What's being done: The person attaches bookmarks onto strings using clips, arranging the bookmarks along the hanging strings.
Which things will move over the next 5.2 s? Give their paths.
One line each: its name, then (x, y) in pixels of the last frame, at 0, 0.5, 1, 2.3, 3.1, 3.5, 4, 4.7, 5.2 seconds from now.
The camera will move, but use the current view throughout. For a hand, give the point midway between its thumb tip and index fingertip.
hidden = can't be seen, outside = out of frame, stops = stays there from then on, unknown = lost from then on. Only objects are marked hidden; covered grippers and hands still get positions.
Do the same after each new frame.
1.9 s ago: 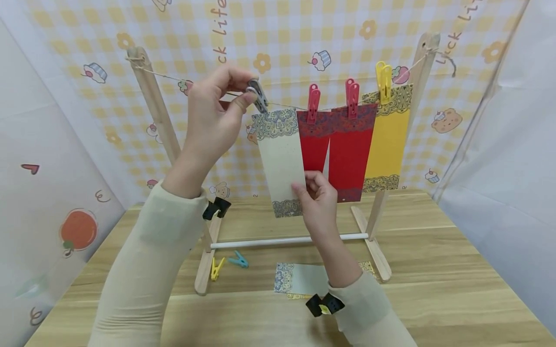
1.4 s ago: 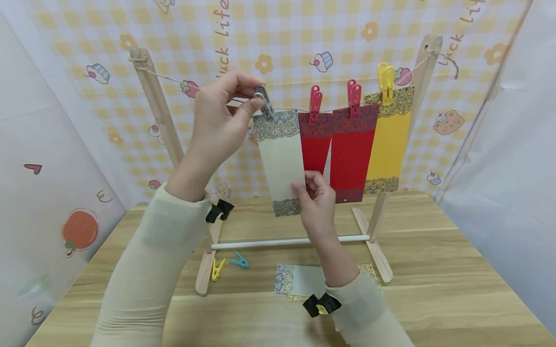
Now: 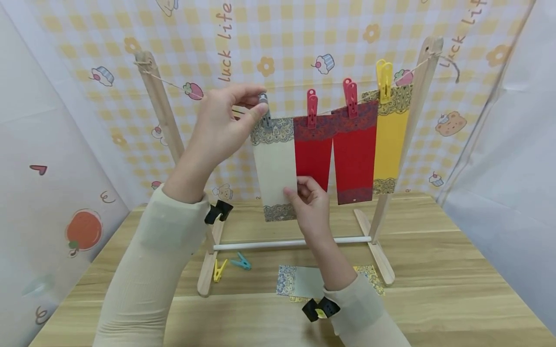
light blue bookmark: (313, 281) (313, 281) (313, 281) (313, 281) (313, 281) (320, 292) (321, 291) (317, 289) (317, 286)
left hand: (264, 98) (256, 95) (248, 107) (223, 234) (230, 259) (232, 265) (229, 267) (232, 267) (233, 261)
right hand: (283, 185) (291, 191) (309, 197) (331, 263) (341, 285) (344, 289) stops

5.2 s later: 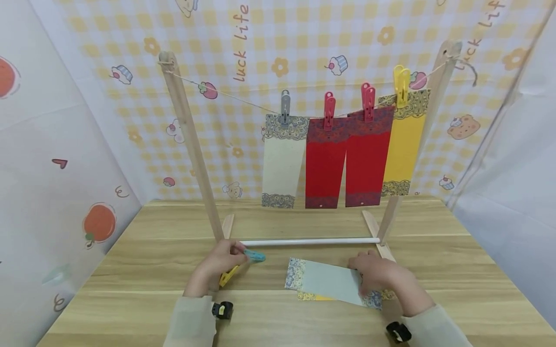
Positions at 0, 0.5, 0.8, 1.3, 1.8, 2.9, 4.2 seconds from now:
light blue bookmark: (333, 282) (333, 277) (333, 274) (333, 272) (327, 268) (319, 263) (299, 251)
turquoise clip: (254, 255) (251, 252) (254, 252) (252, 244) (245, 237) (244, 225) (221, 200)
left hand: (243, 257) (243, 249) (244, 247) (243, 240) (238, 230) (235, 223) (215, 197)
right hand: (354, 287) (354, 277) (354, 275) (353, 274) (350, 271) (344, 267) (329, 258)

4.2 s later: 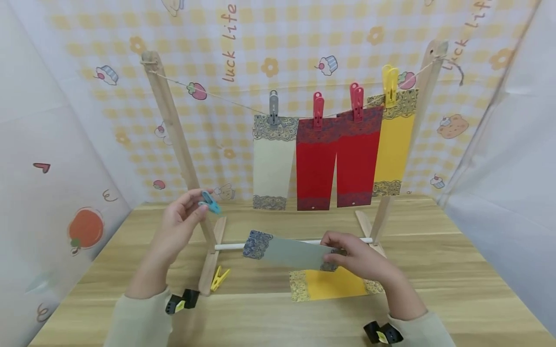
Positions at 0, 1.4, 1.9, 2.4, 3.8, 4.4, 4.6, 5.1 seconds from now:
light blue bookmark: (291, 254) (272, 206) (270, 193) (264, 186) (254, 165) (250, 162) stops
turquoise clip: (210, 202) (202, 150) (207, 127) (212, 102) (236, 101) (236, 99) (237, 101) (238, 103)
left hand: (205, 200) (201, 145) (207, 123) (212, 93) (240, 91) (235, 88) (238, 88) (239, 92)
right hand: (321, 260) (297, 228) (291, 219) (281, 214) (265, 194) (259, 192) stops

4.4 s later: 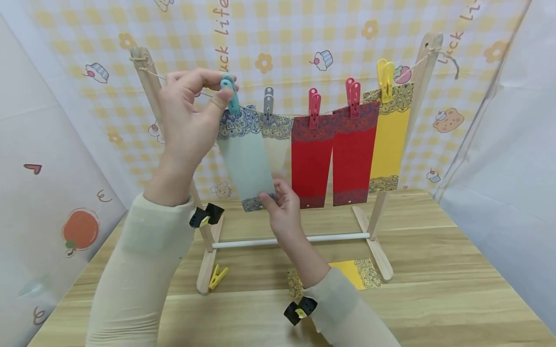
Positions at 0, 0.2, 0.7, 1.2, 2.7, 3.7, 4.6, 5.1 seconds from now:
turquoise clip: (230, 95) (232, 97) (233, 100) (234, 98) (240, 103) stops
left hand: (228, 83) (232, 84) (233, 87) (236, 86) (195, 148) (206, 245) (219, 272) (225, 274)
right hand: (256, 190) (253, 190) (252, 190) (252, 191) (307, 234) (340, 266) (350, 282) (359, 287)

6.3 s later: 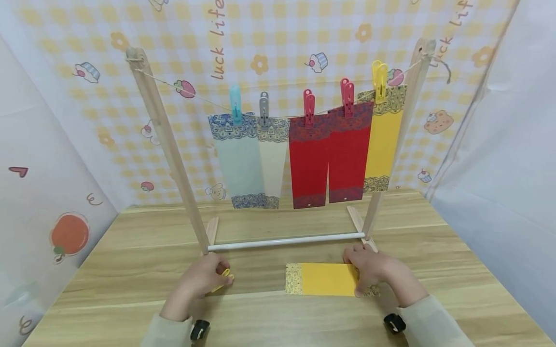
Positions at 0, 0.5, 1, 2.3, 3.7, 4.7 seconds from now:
yellow bookmark: (332, 280) (331, 274) (329, 273) (297, 270) (246, 249) (228, 206)
yellow clip: (224, 280) (222, 276) (216, 272) (191, 245) (170, 168) (158, 116)
left hand: (227, 278) (226, 275) (218, 269) (188, 244) (159, 162) (154, 108)
right hand: (349, 284) (350, 275) (352, 271) (320, 271) (271, 256) (250, 228)

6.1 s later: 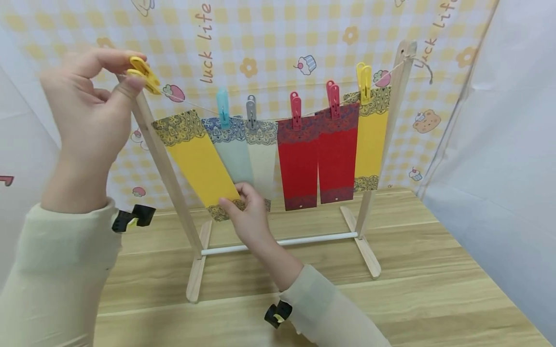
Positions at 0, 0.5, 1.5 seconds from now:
yellow bookmark: (202, 166) (202, 159) (197, 156)
yellow clip: (145, 75) (152, 87) (160, 100)
left hand: (136, 68) (145, 76) (153, 85)
right hand: (217, 198) (217, 189) (211, 187)

